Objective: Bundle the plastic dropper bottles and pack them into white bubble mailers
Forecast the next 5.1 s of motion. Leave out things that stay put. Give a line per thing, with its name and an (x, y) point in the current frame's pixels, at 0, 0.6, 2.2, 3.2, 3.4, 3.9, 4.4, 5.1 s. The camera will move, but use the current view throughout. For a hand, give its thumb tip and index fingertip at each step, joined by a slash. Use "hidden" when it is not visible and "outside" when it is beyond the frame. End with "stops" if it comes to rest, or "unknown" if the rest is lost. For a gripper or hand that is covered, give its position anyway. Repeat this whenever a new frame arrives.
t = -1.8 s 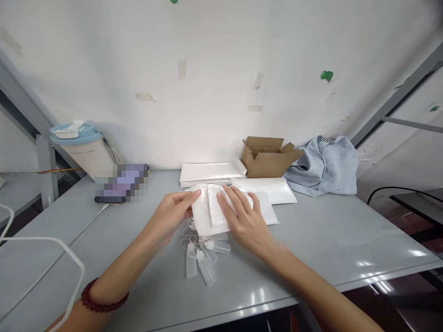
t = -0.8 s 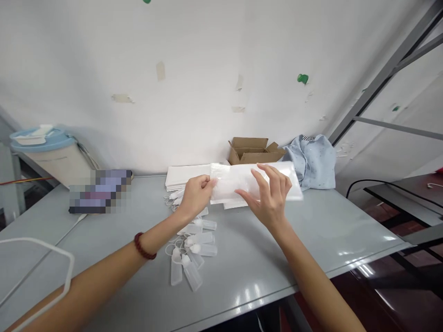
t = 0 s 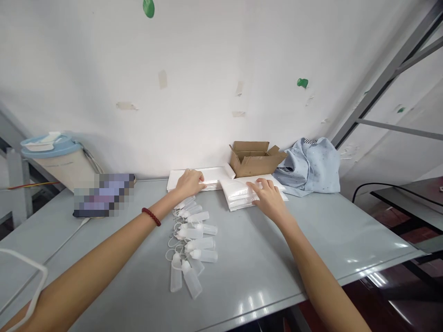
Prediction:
white bubble mailer: (204, 175) (201, 174) (186, 212) (205, 229) (206, 232) (210, 231) (206, 227) (230, 224)
left hand: (208, 185)/(205, 182) (199, 182)/(201, 180) (192, 204)/(188, 199) unknown
right hand: (256, 201)/(247, 185) (256, 204)/(246, 185) (225, 214)/(198, 205) (213, 239)/(202, 205) (212, 241)/(203, 204) (214, 237)/(201, 207) (219, 220)/(208, 207) (221, 215)/(218, 200)

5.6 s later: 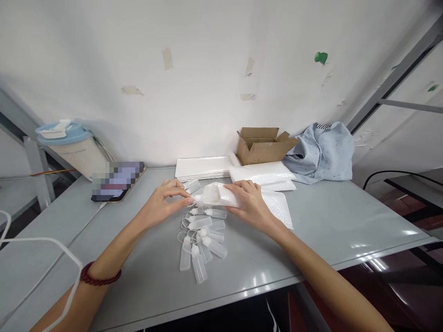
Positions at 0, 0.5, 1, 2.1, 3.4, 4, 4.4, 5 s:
translucent plastic dropper bottle: (201, 222) (201, 222) (201, 222) (201, 222) (208, 197) hidden hidden hidden
left hand: (194, 199)/(192, 203) (199, 200)/(202, 199) (203, 213)/(206, 213) (183, 184)/(184, 185) (198, 197)/(212, 198) (201, 230)/(207, 230) (201, 239)/(210, 247) (202, 232)/(204, 238)
right hand: (226, 205)/(224, 188) (231, 197)/(231, 180) (231, 197)/(231, 181) (235, 198)/(231, 182) (227, 206)/(222, 188) (236, 193)/(236, 177) (234, 195)/(233, 179) (233, 195)/(233, 179)

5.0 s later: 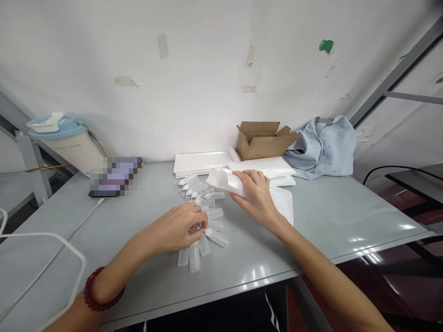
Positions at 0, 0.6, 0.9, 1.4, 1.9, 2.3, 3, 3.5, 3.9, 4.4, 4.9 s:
white bubble mailer: (251, 193) (251, 193) (249, 195) (241, 199) (242, 197) (243, 198) (238, 201) (232, 203) (245, 204) (243, 185) (267, 168)
translucent plastic dropper bottle: (217, 238) (217, 230) (210, 198) (201, 196) (205, 191) hidden hidden hidden hidden hidden hidden
left hand: (201, 228)/(203, 233) (199, 217)/(195, 228) (190, 194)/(186, 203) (192, 195)/(193, 202) (190, 191)/(199, 192) (196, 193)/(205, 192) (195, 187)/(203, 196) (197, 189)/(186, 212) (206, 208)/(220, 200) (213, 185)/(212, 193) (244, 154)/(244, 155)
right hand: (232, 191)/(232, 175) (232, 192)/(232, 175) (231, 194)/(229, 177) (225, 202)/(220, 185) (228, 198)/(224, 181) (228, 199)/(224, 180) (223, 204)/(219, 185) (229, 206)/(213, 186) (231, 203)/(216, 195) (248, 183)/(245, 178) (256, 169)/(260, 162)

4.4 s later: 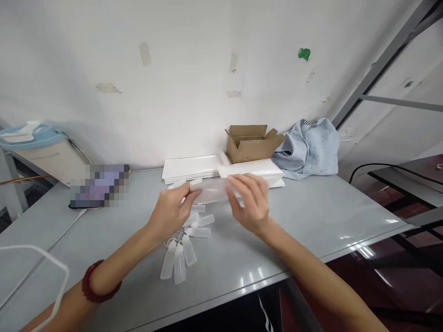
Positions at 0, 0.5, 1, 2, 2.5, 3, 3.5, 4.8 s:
white bubble mailer: (227, 190) (253, 171) (253, 169) stops
white bubble mailer: (192, 167) (192, 167) (192, 167) (187, 159) (148, 189) (186, 205) (223, 212) (241, 200)
translucent plastic dropper bottle: (199, 232) (199, 232) (199, 232) (199, 232) (199, 232) hidden hidden (207, 221)
translucent plastic dropper bottle: (186, 221) (186, 221) (186, 221) (186, 221) (186, 221) hidden hidden (188, 208)
left hand: (199, 191)/(198, 199) (232, 157)/(232, 158) (197, 170)/(197, 164) (192, 164)/(190, 157) (151, 172)/(176, 171) (162, 177)/(179, 185) (198, 210)/(195, 213) (187, 212)/(190, 209)
right hand: (233, 188)/(229, 182) (243, 172)/(248, 165) (250, 171)/(243, 173) (246, 173)/(246, 169) (206, 210)/(206, 180) (205, 224)/(200, 185) (209, 229)/(202, 187) (226, 203)/(220, 189)

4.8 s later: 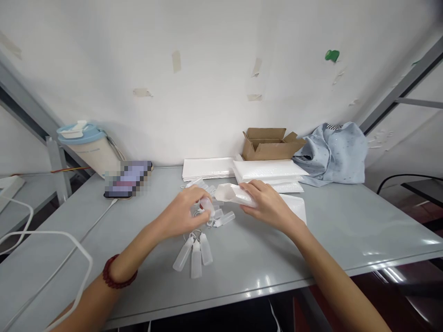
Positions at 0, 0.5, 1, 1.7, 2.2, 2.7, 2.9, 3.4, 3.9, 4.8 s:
white bubble mailer: (262, 202) (254, 205) (253, 210) (255, 209) (254, 207) (254, 204) (256, 208) (260, 199) (255, 204) (259, 201)
translucent plastic dropper bottle: (225, 219) (230, 228) (230, 228) (230, 228) (230, 228) (230, 228) (230, 228) (231, 227) (210, 199) hidden
translucent plastic dropper bottle: (208, 206) (212, 195) hidden hidden hidden hidden hidden hidden hidden hidden
left hand: (207, 209)/(210, 207) (211, 194)/(216, 184) (210, 191)/(207, 195) (215, 199)/(215, 197) (219, 202)/(217, 194) (214, 198)/(213, 197) (218, 205)/(220, 207) (220, 234)/(218, 234) (200, 206)/(196, 210) (209, 221)/(216, 217)
right hand: (244, 204)/(238, 189) (239, 208)/(233, 194) (237, 214)/(231, 199) (234, 213)/(230, 198) (234, 212)/(230, 199) (235, 209)/(231, 193) (234, 213)/(229, 197) (240, 200)/(240, 184) (237, 208)/(233, 194) (242, 198)/(241, 184)

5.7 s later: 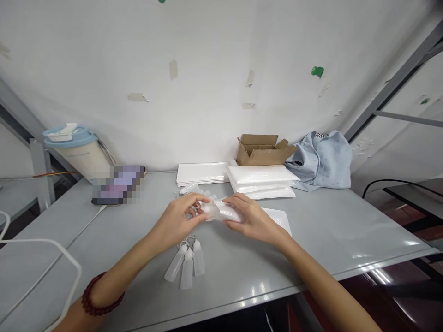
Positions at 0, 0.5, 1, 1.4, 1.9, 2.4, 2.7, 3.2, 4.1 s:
white bubble mailer: (248, 216) (245, 222) (244, 214) (244, 218) (236, 220) (234, 218) (238, 217) (246, 220) (273, 219)
left hand: (210, 214)/(211, 205) (207, 212)/(203, 213) (201, 199)/(210, 207) (212, 209)/(218, 213) (209, 218)/(210, 206) (207, 207)/(206, 205) (205, 204)/(209, 206) (208, 202)/(218, 204) (255, 226)/(248, 237)
right hand: (227, 221)/(222, 204) (222, 229)/(215, 208) (226, 215)/(222, 197) (221, 222)/(216, 205) (219, 227)/(215, 206) (217, 227)/(210, 199) (228, 220)/(210, 205) (225, 218)/(214, 208) (257, 185)/(253, 190)

